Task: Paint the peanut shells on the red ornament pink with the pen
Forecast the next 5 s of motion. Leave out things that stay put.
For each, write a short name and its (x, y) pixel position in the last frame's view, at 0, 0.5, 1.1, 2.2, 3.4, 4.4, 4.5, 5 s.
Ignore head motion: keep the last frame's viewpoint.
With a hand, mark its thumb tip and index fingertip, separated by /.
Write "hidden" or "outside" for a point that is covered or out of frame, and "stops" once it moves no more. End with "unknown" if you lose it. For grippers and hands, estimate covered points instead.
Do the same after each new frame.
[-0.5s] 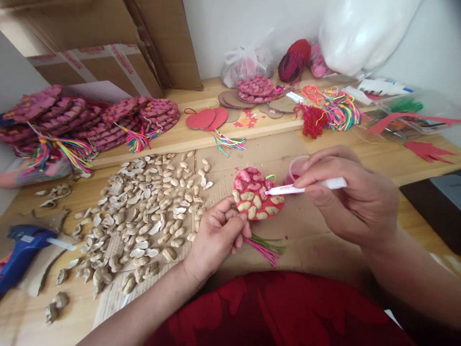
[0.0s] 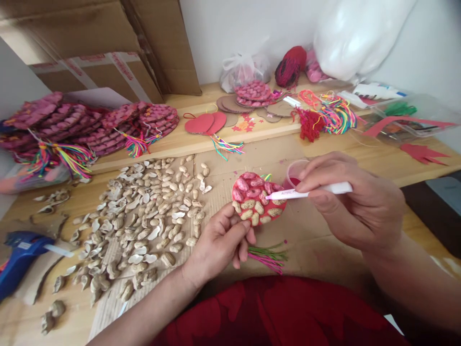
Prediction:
white pen with pink tip: (309, 192) (312, 192) (333, 164) (322, 169) (299, 195) (293, 197) stops
right hand: (306, 194)/(300, 191) (306, 195)/(303, 193) (328, 156)/(331, 160) (316, 162)/(322, 166) (295, 197)/(289, 193) (289, 200)/(287, 195) stops

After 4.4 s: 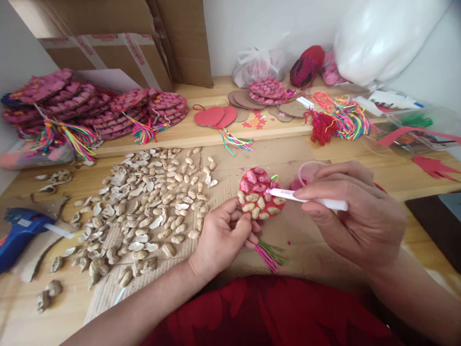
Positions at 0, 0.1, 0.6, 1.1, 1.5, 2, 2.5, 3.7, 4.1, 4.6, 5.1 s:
white pen with pink tip: (307, 198) (310, 197) (309, 198) (305, 199) (304, 201) (312, 195) (309, 195) (315, 191) (318, 192) (312, 188) (309, 195)
right hand: (301, 201)/(301, 196) (303, 199)/(303, 194) (302, 202)/(302, 195) (297, 203)/(299, 195) (296, 206)/(297, 198) (307, 196)/(304, 191) (308, 199)/(303, 193) (312, 193)/(307, 188) (315, 195)/(310, 188) (314, 189)/(309, 183) (307, 198)/(303, 191)

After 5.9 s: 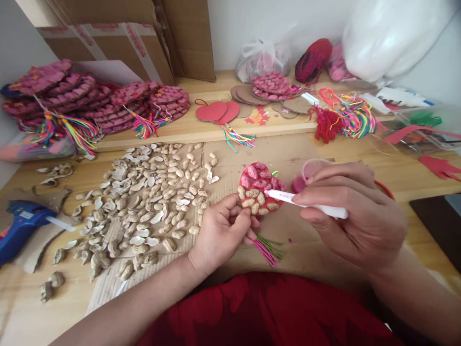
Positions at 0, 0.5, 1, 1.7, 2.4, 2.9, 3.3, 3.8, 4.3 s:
white pen with pink tip: (306, 203) (308, 198) (309, 204) (337, 168) (332, 169) (384, 193) (336, 199) (342, 200) (335, 199)
right hand: (298, 205)/(298, 201) (300, 206)/(299, 199) (304, 214)/(295, 208) (335, 162)/(336, 165) (326, 167)/(330, 168) (377, 193)/(377, 180) (337, 203)/(331, 193) (342, 201)/(331, 195) (339, 201)/(329, 194)

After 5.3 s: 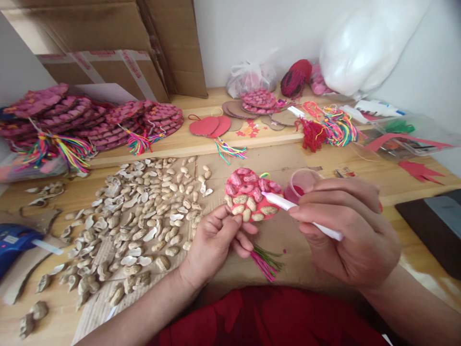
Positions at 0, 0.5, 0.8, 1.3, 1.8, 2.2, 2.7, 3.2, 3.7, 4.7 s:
white pen with pink tip: (302, 214) (301, 218) (301, 215) (308, 215) (304, 209) (305, 213) (311, 203) (312, 199) (306, 205) (341, 173)
right hand: (302, 220)/(294, 216) (302, 223)/(295, 221) (303, 221)/(296, 221) (310, 217)/(300, 215) (308, 214)/(299, 210) (308, 216)/(298, 214) (320, 205)/(308, 200) (320, 199)/(310, 195) (316, 204)/(303, 201) (342, 165)/(341, 169)

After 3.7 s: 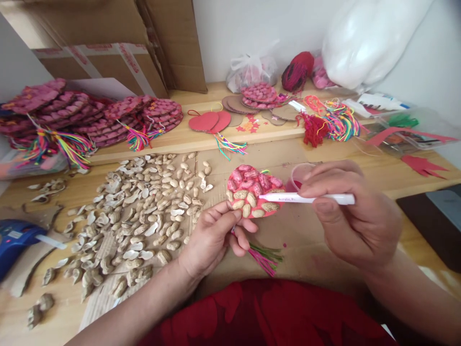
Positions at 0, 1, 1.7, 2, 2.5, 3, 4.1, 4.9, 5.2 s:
white pen with pink tip: (306, 198) (342, 166) (328, 173) (349, 168) (315, 192) (311, 191) (316, 195) (304, 204) (328, 193)
right hand: (316, 198)/(304, 194) (344, 159)/(342, 162) (326, 166)/(329, 169) (348, 163)/(346, 163) (321, 191)/(314, 186) (316, 192)/(310, 186) (319, 197)/(311, 192) (300, 208)/(297, 202) (325, 198)/(320, 188)

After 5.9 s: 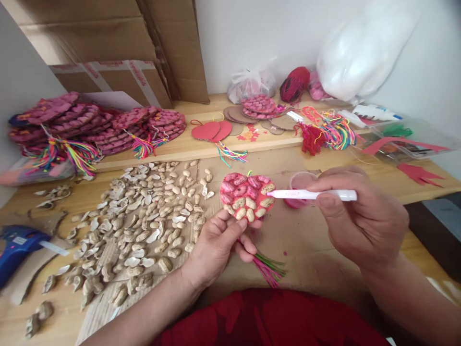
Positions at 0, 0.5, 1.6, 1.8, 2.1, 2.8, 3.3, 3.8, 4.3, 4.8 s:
red peanut-shell ornament with tassel: (246, 197) (245, 197) (246, 194) (249, 194) (260, 201) (248, 196) (249, 195) (247, 195) (248, 197) (250, 198)
white pen with pink tip: (311, 194) (313, 196) (332, 158) (322, 162) (312, 167) (325, 161) (342, 164) (327, 186) (309, 189) (313, 189)
right hand: (313, 197)/(311, 188) (316, 199)/(310, 191) (353, 146)/(340, 152) (342, 151)/(328, 156) (331, 157)/(318, 159) (350, 151)/(331, 154) (365, 148)/(349, 157) (317, 185)/(325, 188) (302, 189)/(303, 189) (307, 186)/(310, 187)

